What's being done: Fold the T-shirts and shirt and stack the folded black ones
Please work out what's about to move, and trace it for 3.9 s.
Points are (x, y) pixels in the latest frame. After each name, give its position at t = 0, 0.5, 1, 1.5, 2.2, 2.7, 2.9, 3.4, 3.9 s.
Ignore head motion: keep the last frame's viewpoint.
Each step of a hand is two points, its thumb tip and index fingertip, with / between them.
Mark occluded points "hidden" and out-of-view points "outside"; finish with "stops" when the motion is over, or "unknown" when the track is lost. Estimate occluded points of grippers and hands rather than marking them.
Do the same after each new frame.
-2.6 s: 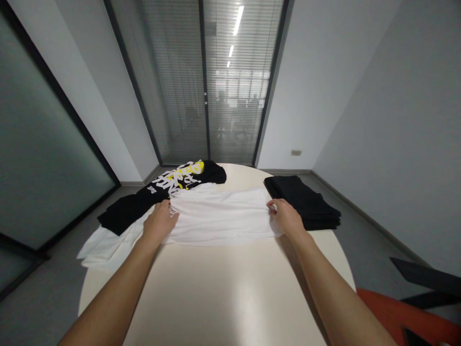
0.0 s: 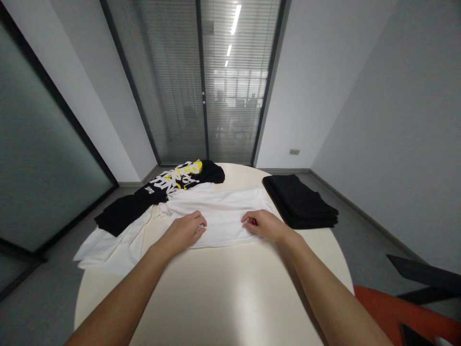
left hand: (203, 227)/(205, 228) (202, 233)/(203, 234) (203, 237)/(202, 239) (205, 243)/(203, 239) (205, 243)/(204, 244) (206, 245)/(204, 245) (205, 244)/(204, 244) (205, 248)/(206, 248) (200, 248)/(205, 250)
right hand: (247, 226)/(243, 225) (244, 233)/(246, 230) (246, 233)/(247, 233) (246, 237)/(247, 231) (251, 239)/(251, 234) (252, 241)/(253, 236) (252, 241)/(253, 236) (254, 244)/(254, 243) (253, 245)/(253, 243)

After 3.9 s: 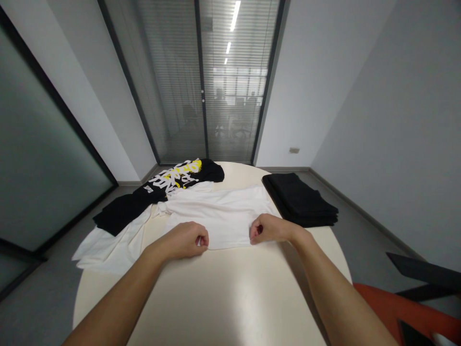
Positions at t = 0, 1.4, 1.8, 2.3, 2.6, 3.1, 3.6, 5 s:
plain white T-shirt: (222, 216) (222, 227) (221, 227) (221, 237) (221, 239) (220, 240) (220, 239) (218, 249)
left hand: (200, 247)/(204, 249) (197, 275)/(200, 274) (199, 278)/(201, 277) (198, 300)/(200, 300) (198, 307)/(198, 303) (208, 229)/(200, 241) (180, 212)/(180, 204) (179, 195)/(172, 189)
right hand: (253, 244)/(253, 242) (260, 264)/(261, 260) (271, 262)/(266, 260) (261, 275)/(260, 273) (222, 221)/(226, 221) (217, 230)/(221, 230) (183, 292)/(176, 281) (243, 232)/(240, 230)

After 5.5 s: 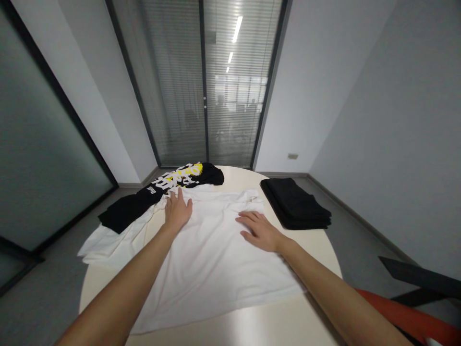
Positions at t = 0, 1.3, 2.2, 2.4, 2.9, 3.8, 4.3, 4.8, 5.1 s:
plain white T-shirt: (218, 248) (224, 261) (219, 259) (219, 261) (219, 267) (218, 268) (220, 257) (220, 249) (221, 248)
left hand: (190, 199)/(178, 189) (209, 219)/(207, 207) (204, 202)/(202, 197) (203, 203)/(201, 197) (202, 208)/(200, 201) (205, 219)/(196, 205) (196, 198)/(194, 193) (200, 200)/(200, 196) (202, 202)/(201, 195)
right hand: (244, 233)/(237, 220) (253, 253)/(243, 234) (229, 201)/(228, 202) (230, 204)/(230, 204) (233, 210)/(232, 210) (231, 221)/(234, 207) (247, 203)/(251, 192) (247, 187)/(248, 188) (245, 185)/(244, 183)

